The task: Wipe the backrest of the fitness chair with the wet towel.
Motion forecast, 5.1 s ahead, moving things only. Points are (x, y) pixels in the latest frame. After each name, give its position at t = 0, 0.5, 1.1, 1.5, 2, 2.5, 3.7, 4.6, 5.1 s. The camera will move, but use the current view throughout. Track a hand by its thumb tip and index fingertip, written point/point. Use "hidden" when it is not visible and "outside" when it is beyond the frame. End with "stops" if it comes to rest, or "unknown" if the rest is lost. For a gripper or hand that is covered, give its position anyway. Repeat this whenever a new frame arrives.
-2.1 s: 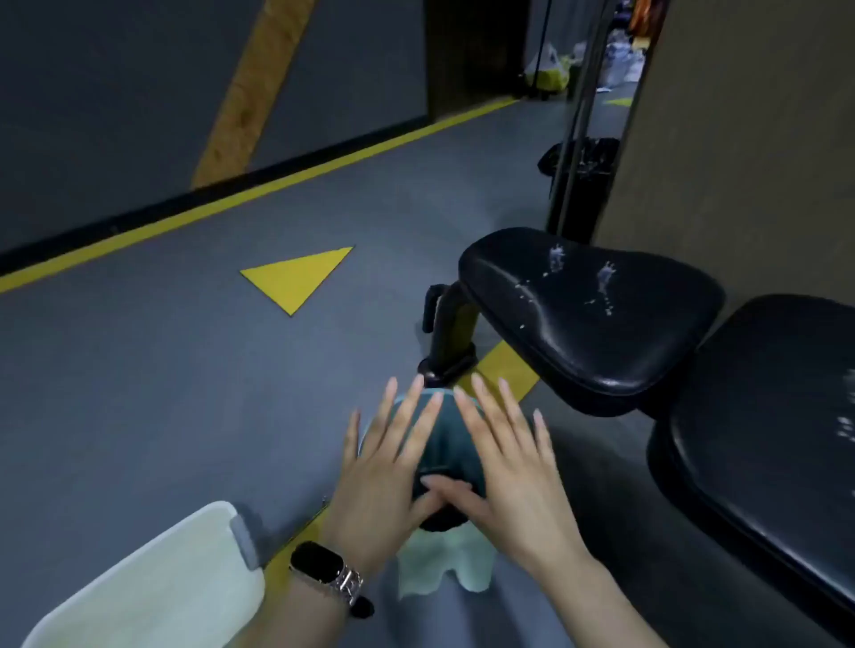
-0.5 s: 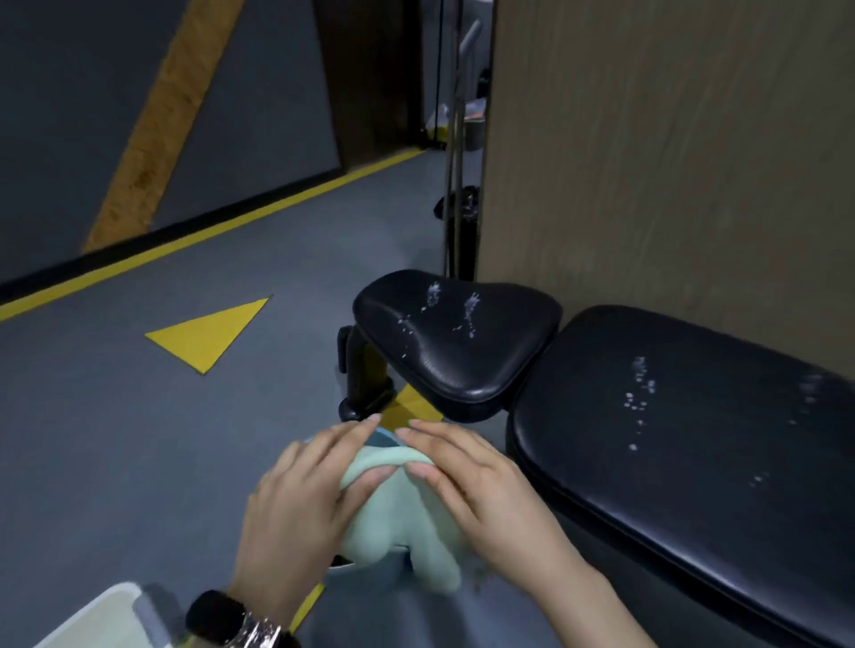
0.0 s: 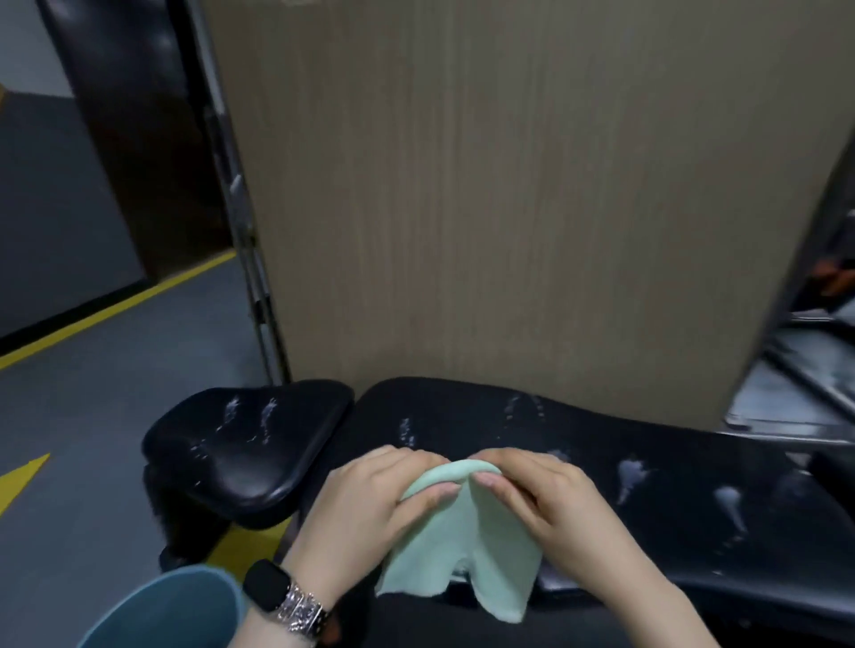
light green towel: (462, 534) outside outside outside outside outside outside outside outside
left hand: (456, 483)/(453, 463) (841, 485)/outside outside outside outside outside outside outside outside
right hand: (480, 469)/(465, 453) outside outside outside outside outside outside outside outside

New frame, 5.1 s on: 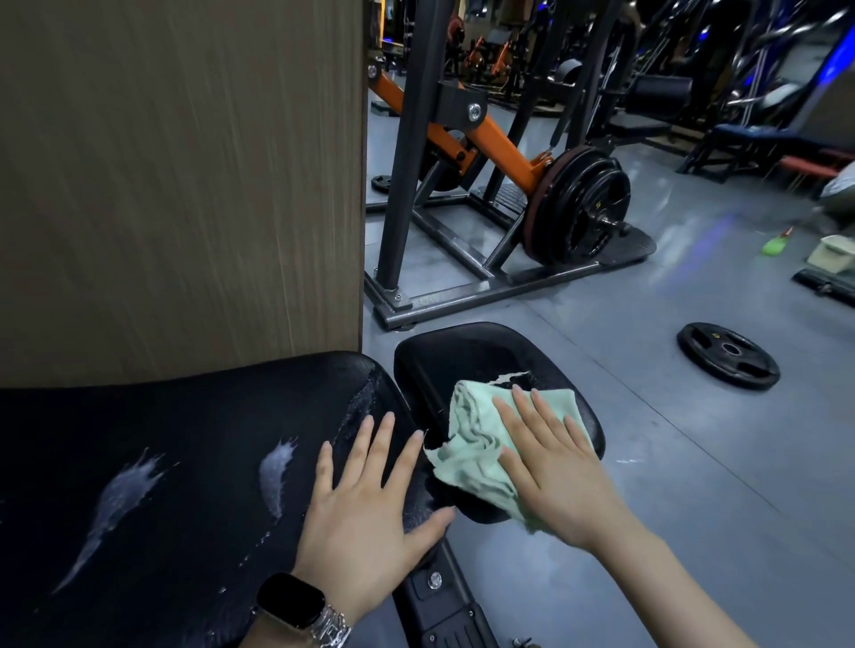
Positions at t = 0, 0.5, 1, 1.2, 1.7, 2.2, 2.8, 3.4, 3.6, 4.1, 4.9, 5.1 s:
light green towel: (508, 446) (474, 351) (499, 373) (525, 409) (494, 379) (466, 345) (448, 356) (484, 377) (449, 422) (500, 430) (455, 422) (427, 383)
right hand: (508, 450)/(498, 387) (471, 341)/(476, 313) (502, 369)/(500, 335) (532, 406)/(526, 360) (491, 373)/(494, 337) (458, 340)/(464, 311) (443, 351)/(439, 319) (477, 375)/(478, 337) (439, 429)/(431, 372) (515, 433)/(493, 382) (448, 429)/(441, 374) (415, 382)/(413, 341)

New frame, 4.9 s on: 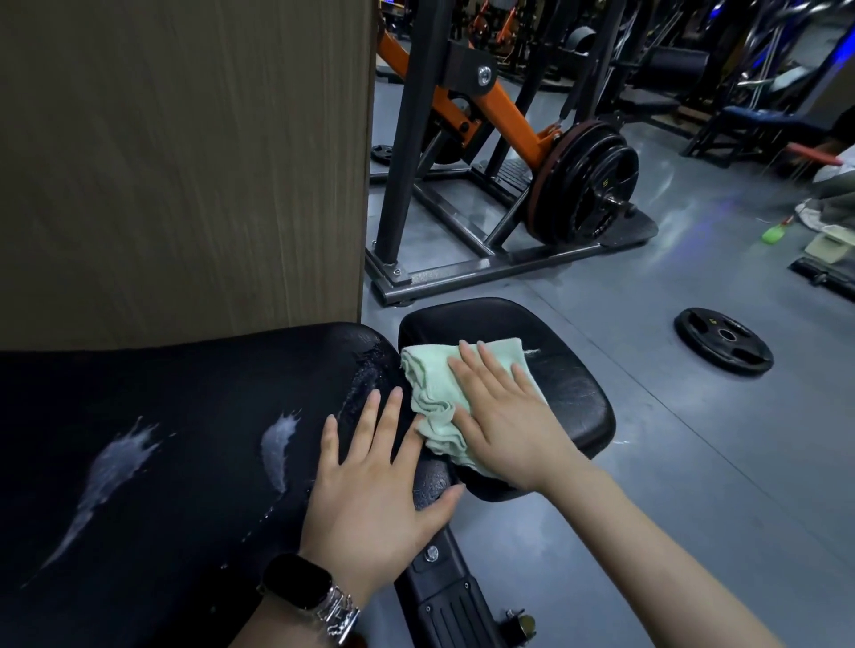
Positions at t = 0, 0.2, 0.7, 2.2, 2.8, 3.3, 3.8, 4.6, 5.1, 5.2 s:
light green towel: (465, 398) (434, 358) (407, 325) (432, 322) (476, 309) (476, 311) (515, 330) (541, 362) (560, 404) (558, 399)
left hand: (454, 484)/(414, 436) (451, 483)/(413, 429) (448, 489)/(419, 420) (456, 470)/(419, 420) (453, 498)/(420, 416) (455, 481)/(420, 417) (455, 473)/(419, 421) stops
right hand: (460, 405)/(449, 349) (422, 356)/(420, 313) (393, 314)/(403, 306) (426, 316)/(413, 286) (482, 298)/(474, 282) (484, 299)/(476, 283) (523, 331)/(526, 299) (547, 364)/(562, 328) (562, 413)/(589, 370) (560, 395)/(589, 363)

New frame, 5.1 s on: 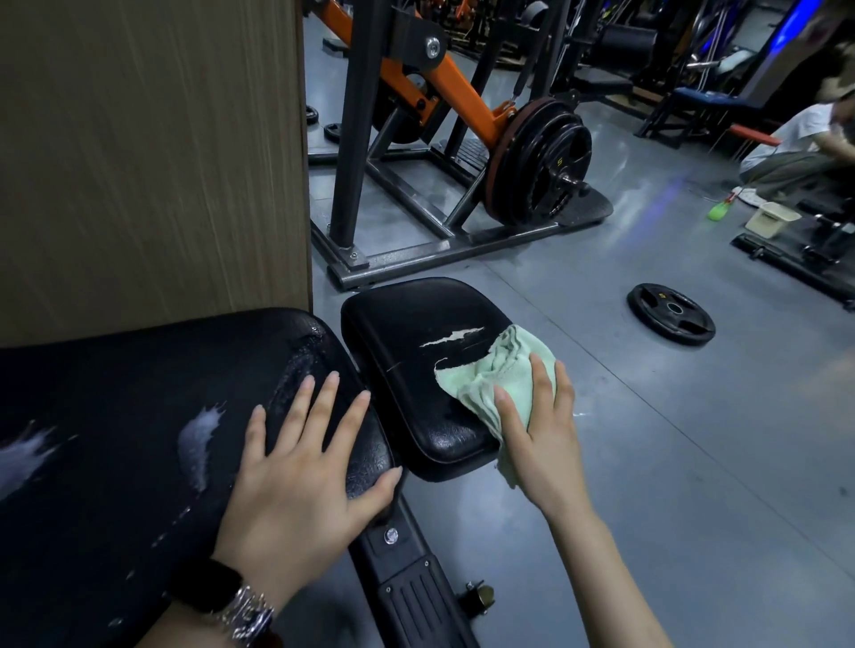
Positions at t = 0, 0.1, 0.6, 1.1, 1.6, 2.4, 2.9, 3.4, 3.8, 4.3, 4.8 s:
light green towel: (501, 383) (501, 378) (499, 391) (458, 419) (450, 412) (401, 331) (389, 327) (382, 321) (382, 321) (408, 392) (247, 497)
left hand: (391, 469)/(355, 408) (391, 467)/(355, 410) (391, 471)/(363, 375) (370, 458)/(363, 375) (374, 458)/(345, 400) (339, 512)/(318, 449) (340, 510)/(316, 443) (343, 512)/(316, 441) (340, 511)/(316, 441) (320, 532)/(305, 460) outside
right hand: (500, 392)/(531, 348) (500, 374)/(532, 341) (485, 395)/(526, 359) (427, 435)/(457, 380) (405, 433)/(432, 387) (360, 339)/(374, 290) (337, 333)/(362, 289) (332, 314)/(345, 285) (336, 321)/(346, 287) (386, 372)/(389, 335) (204, 523)/(227, 423)

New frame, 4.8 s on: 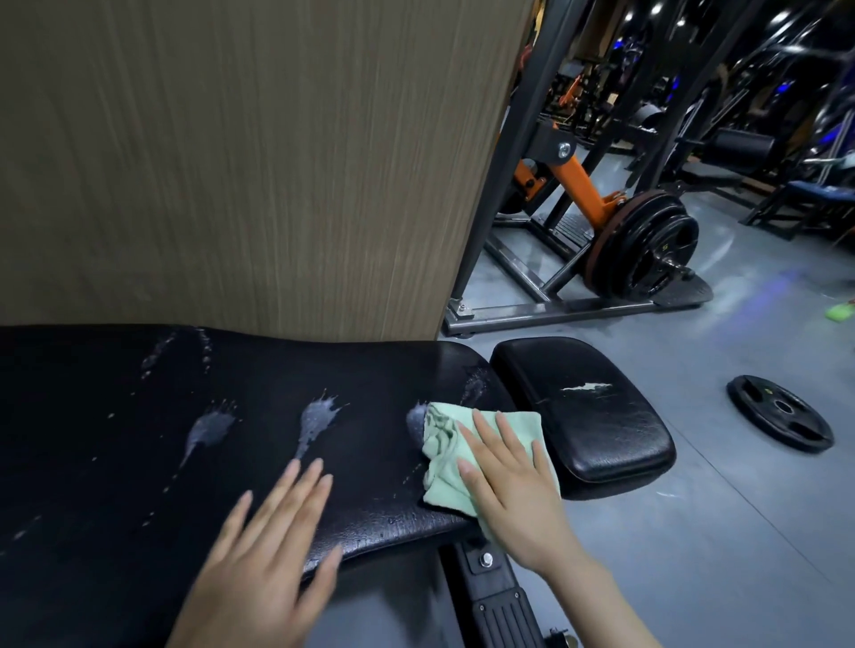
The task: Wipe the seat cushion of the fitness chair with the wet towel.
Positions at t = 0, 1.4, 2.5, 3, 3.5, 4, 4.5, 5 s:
light green towel: (481, 458) (460, 423) (448, 377) (465, 482) (442, 380) (423, 394) (388, 491) (374, 379)
left hand: (340, 533)/(333, 486) (319, 477)/(300, 400) (318, 477)/(300, 403) (319, 480)/(301, 405) (318, 475)/(299, 400) (314, 477)/(297, 399) (312, 478)/(298, 398) (321, 473)/(301, 411)
right hand: (477, 461)/(453, 412) (447, 435)/(442, 389) (427, 377)/(433, 348) (453, 500)/(439, 447) (423, 384)/(425, 354) (393, 393)/(397, 359) (366, 511)/(357, 449) (341, 372)/(351, 342)

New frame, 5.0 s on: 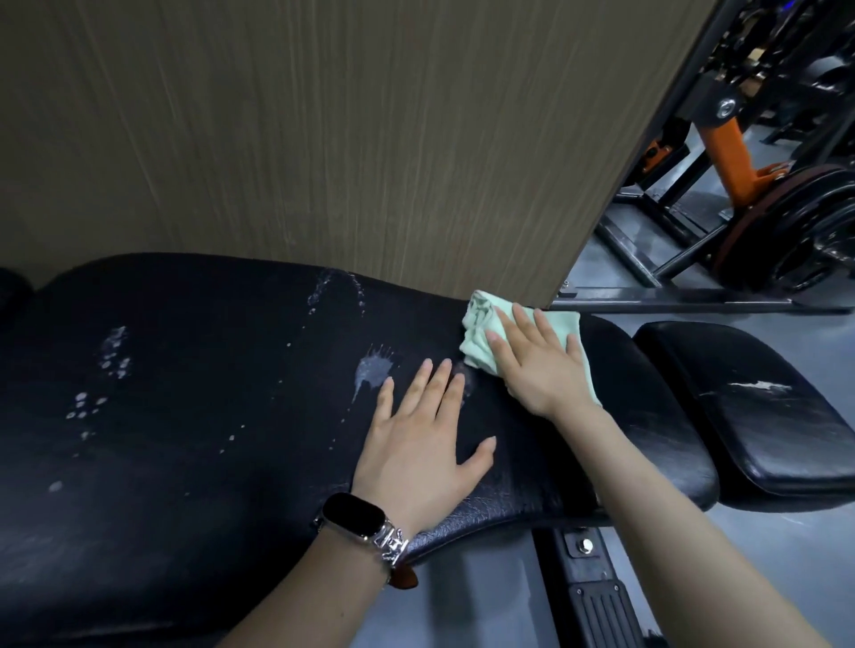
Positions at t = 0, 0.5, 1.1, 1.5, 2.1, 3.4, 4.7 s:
light green towel: (524, 345) (516, 360) (507, 428) (480, 352) (475, 370) (416, 341) (367, 328)
left hand: (493, 431)/(460, 366) (491, 438)/(458, 359) (431, 464)/(401, 386) (427, 464)/(398, 404) (415, 463)/(391, 409) (291, 463)/(284, 391) (278, 462)/(276, 388)
right hand: (493, 333)/(498, 304) (482, 352)/(487, 317) (473, 423)/(471, 363) (449, 338)/(458, 308) (438, 359)/(448, 323) (377, 331)/(392, 299) (327, 321)/(343, 289)

